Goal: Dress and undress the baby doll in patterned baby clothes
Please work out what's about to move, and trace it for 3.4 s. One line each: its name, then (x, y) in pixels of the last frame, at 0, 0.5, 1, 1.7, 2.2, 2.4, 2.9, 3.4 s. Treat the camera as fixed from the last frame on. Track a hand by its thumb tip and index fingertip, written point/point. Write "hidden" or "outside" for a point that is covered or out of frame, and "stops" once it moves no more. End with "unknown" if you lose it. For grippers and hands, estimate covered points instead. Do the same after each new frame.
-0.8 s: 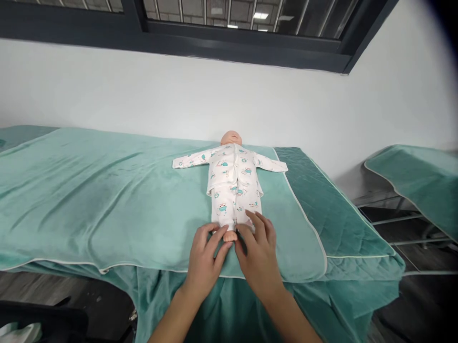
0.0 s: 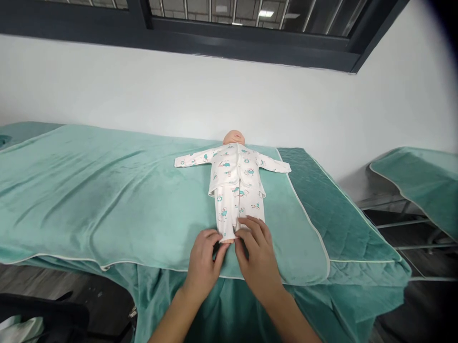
left hand: (224, 244)/(224, 237) (235, 247)/(238, 232) (242, 233)/(248, 230) (248, 238)/(254, 234) (219, 209)/(221, 200) (233, 190)/(234, 181) (239, 182)/(239, 184) (219, 191)/(222, 191)
right hand: (242, 238)/(235, 237) (253, 242)/(257, 228) (257, 240)/(259, 232) (260, 241)/(260, 232) (272, 235)/(269, 222) (260, 199)/(257, 188) (249, 175)/(243, 174) (249, 202)/(241, 196)

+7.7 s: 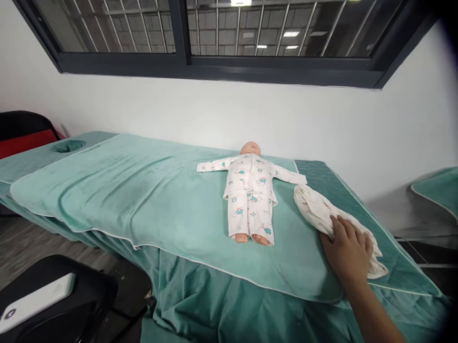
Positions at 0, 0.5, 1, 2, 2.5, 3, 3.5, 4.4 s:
right hand: (326, 230)/(333, 217) (326, 231)/(332, 216) (275, 197)/(278, 183) (255, 155)/(253, 154) (254, 156)/(251, 153) (256, 158)/(255, 152) (253, 156)/(251, 149) (260, 158)/(259, 154)

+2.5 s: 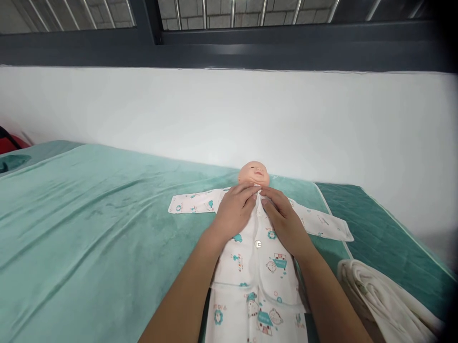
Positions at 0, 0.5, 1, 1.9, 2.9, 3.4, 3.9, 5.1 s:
left hand: (254, 195)/(265, 187) (254, 200)/(267, 194) (254, 198)/(264, 190) (258, 204)/(264, 203) (262, 215)/(262, 217) (262, 216)/(262, 220) (258, 215)/(261, 219) (264, 222)/(264, 222)
right hand: (266, 200)/(258, 191) (269, 205)/(266, 189) (264, 202)/(259, 186) (276, 205)/(273, 192) (268, 215)/(266, 214) (267, 215)/(265, 217) (267, 215)/(266, 218) (263, 221)/(266, 220)

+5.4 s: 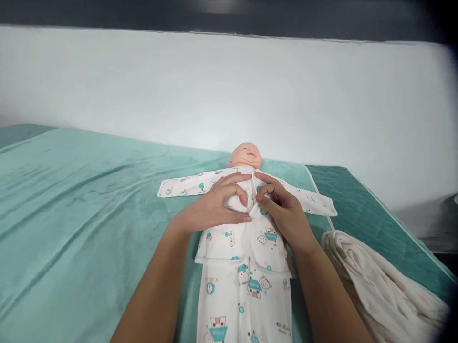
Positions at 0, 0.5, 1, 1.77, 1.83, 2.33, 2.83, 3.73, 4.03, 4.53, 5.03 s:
patterned baby shirt: (247, 214) (246, 215) (247, 216) (247, 215) (247, 215) (247, 215) (249, 206) (245, 206) (244, 206) (208, 205) (203, 213)
left hand: (251, 221)/(250, 215) (252, 225)/(250, 224) (251, 224)/(250, 224) (252, 222)/(252, 223) (252, 221)/(253, 222) (255, 226)/(256, 220) (215, 170)/(214, 171) (215, 180)/(227, 172) (205, 182)/(217, 171) (199, 178)/(201, 171) (197, 180)/(202, 177)
right hand: (258, 195)/(261, 200) (255, 211)/(255, 210) (256, 224)/(253, 221) (251, 223)/(254, 221) (251, 224)/(253, 221) (252, 218)/(255, 213) (289, 185)/(287, 189) (275, 187)/(271, 178) (282, 181)/(272, 176) (246, 175)/(238, 168) (205, 189)/(206, 180)

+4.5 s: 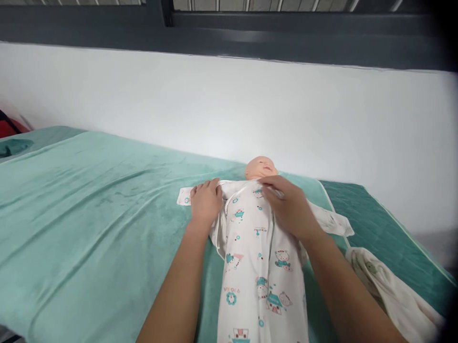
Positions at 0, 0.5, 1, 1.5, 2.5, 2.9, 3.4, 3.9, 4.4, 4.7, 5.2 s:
baby doll: (260, 232) (260, 234) (280, 234) (267, 235) (261, 229) (257, 229) (250, 228) (250, 231) (245, 225) (240, 226) (248, 231)
patterned baby shirt: (228, 214) (216, 221) (223, 222) (220, 229) (316, 221) (318, 228) (317, 227) (313, 233) (314, 228) (312, 227) (323, 233)
left hand: (218, 187)/(219, 180) (216, 189)/(220, 186) (205, 190)/(215, 181) (220, 195)/(224, 179) (224, 192)/(235, 179) (291, 199)/(291, 198) (288, 205)/(290, 199) (298, 207)/(296, 206) (287, 193)/(289, 189) (282, 188)/(285, 186) (297, 205)/(294, 201)
right hand: (267, 189)/(258, 182) (224, 198)/(224, 189) (248, 181)/(243, 179) (229, 188)/(224, 183) (306, 202)/(298, 197) (301, 198)/(296, 198) (307, 200)/(303, 200) (306, 200)/(303, 202) (316, 200)/(311, 198) (317, 200)/(314, 197) (320, 201)/(321, 183)

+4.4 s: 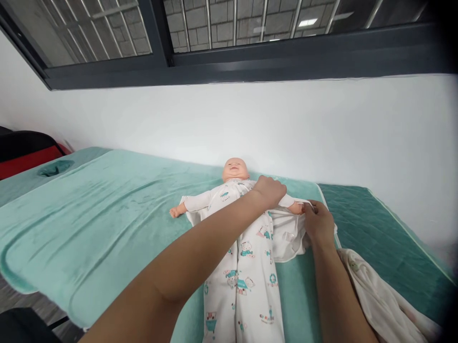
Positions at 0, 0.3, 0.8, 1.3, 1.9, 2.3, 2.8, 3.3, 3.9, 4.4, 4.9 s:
patterned baby pants: (241, 270) (241, 270) (241, 270) (241, 270) (232, 266) (232, 270) (235, 269) (235, 270) (235, 277) (235, 299) (241, 317)
left hand: (275, 198)/(278, 194) (269, 194)/(273, 191) (279, 209)/(279, 206) (229, 206)/(227, 188) (224, 210)/(231, 199) (221, 218)/(227, 218) (217, 201)/(218, 209) (222, 204)/(219, 214) (222, 212)/(215, 229) (218, 214)/(210, 232) (213, 232)/(211, 244)
right hand: (305, 204)/(303, 202) (306, 204)/(306, 201) (301, 205)/(303, 188) (244, 211)/(246, 190) (256, 210)/(247, 199) (263, 214)/(254, 214) (246, 212)/(248, 214) (242, 215)/(245, 216) (249, 224)/(255, 235) (250, 223)/(264, 239) (257, 254)/(262, 245)

